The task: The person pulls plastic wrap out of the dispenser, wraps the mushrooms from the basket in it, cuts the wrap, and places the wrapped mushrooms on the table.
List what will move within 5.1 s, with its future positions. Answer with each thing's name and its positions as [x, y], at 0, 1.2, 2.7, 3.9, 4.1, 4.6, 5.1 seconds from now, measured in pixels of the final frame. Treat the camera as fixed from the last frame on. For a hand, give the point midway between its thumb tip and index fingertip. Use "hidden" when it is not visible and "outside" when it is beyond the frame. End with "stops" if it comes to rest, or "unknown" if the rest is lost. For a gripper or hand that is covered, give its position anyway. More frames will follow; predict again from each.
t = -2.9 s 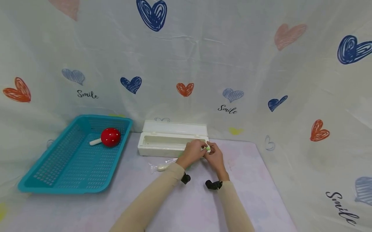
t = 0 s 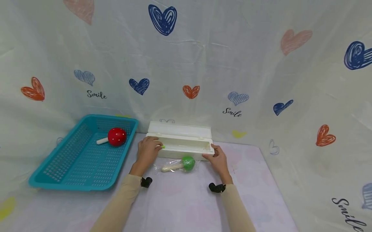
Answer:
green-capped toy mushroom: [183, 164] [183, 164] [179, 163] [183, 178] [183, 176] [184, 174] [189, 176]
small green sliding cutter: [163, 147] [147, 145] stops
clear plastic wrap sheet: [174, 165] [174, 165] [177, 166] [176, 172] stops
left hand: [160, 148] [141, 146] [166, 170] [163, 178] stops
right hand: [205, 151] [205, 151] [186, 167] [184, 171] [184, 169] [184, 168] [189, 169]

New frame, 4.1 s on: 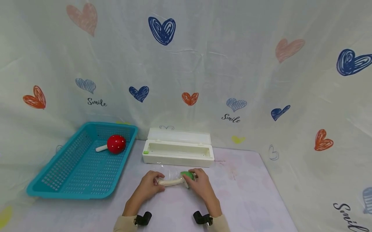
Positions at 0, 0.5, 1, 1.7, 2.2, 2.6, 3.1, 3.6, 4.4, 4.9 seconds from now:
green-capped toy mushroom: [182, 179] [181, 177] [184, 181] [185, 179] [187, 179] [185, 178] [186, 176] [184, 176] [196, 176] [211, 173]
clear plastic wrap sheet: [174, 177] [174, 179] [175, 179] [177, 179] [179, 178] [179, 180] [179, 177] [178, 176] [191, 176] [206, 173]
left hand: [162, 185] [160, 182] [160, 184] [162, 185] [166, 184] [165, 183] [160, 181] [158, 177] [175, 180] [189, 178]
right hand: [184, 175] [184, 174] [188, 175] [193, 174] [195, 173] [193, 173] [195, 174] [194, 176] [205, 175] [219, 173]

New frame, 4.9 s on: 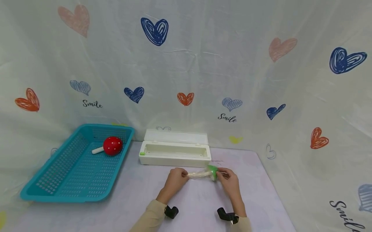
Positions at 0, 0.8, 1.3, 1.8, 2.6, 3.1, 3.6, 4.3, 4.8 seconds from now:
green-capped toy mushroom: [208, 173] [227, 168] [239, 167] [237, 166] [235, 160] stops
clear plastic wrap sheet: [202, 173] [223, 167] [234, 166] [232, 166] [231, 161] stops
left hand: [186, 179] [210, 178] [223, 178] [214, 174] [167, 154] [157, 157] [157, 155] [158, 154] [150, 153]
right hand: [216, 173] [235, 168] [247, 167] [245, 164] [206, 152] [190, 157] [189, 156] [189, 153] [196, 155]

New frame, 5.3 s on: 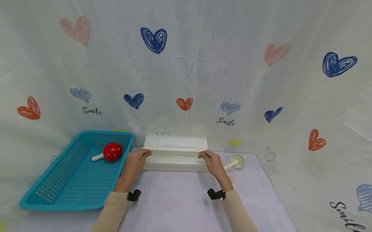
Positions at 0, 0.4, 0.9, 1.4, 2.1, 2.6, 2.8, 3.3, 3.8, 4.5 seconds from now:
clear plastic wrap sheet: [175, 157] [175, 157] [175, 158] [175, 164] [175, 181] [175, 186] stops
left hand: [148, 153] [145, 153] [143, 155] [141, 165] [145, 195] [146, 200] [151, 193] [162, 187] [161, 190] [158, 184]
right hand: [198, 155] [200, 155] [205, 157] [207, 168] [201, 192] [198, 195] [197, 192] [190, 189] [190, 191] [192, 187]

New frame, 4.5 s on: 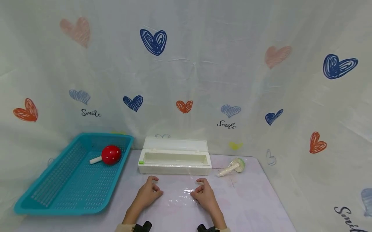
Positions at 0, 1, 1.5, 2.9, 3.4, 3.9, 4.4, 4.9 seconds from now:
red-capped toy mushroom: [109, 156] [109, 156] [115, 155] [111, 162] [109, 158] [122, 148] [151, 159] [174, 178]
clear plastic wrap sheet: [177, 190] [179, 193] [178, 194] [181, 196] stops
left hand: [157, 188] [141, 160] [116, 141] [103, 168] [99, 163] [113, 152] [142, 164] [168, 181]

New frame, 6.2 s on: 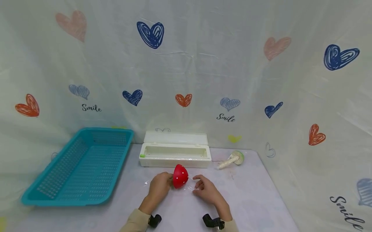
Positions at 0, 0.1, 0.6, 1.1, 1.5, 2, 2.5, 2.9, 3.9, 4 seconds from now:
clear plastic wrap sheet: [188, 186] [187, 185] [185, 181] [180, 174] [170, 174] [165, 173] [163, 169] [158, 180] [158, 185] [157, 182]
left hand: [169, 182] [170, 182] [169, 183] [170, 183] [169, 186] [168, 188] [171, 184] [157, 195] [149, 200] [147, 204]
right hand: [191, 189] [195, 195] [204, 191] [200, 181] [184, 172] [177, 172] [177, 174] stops

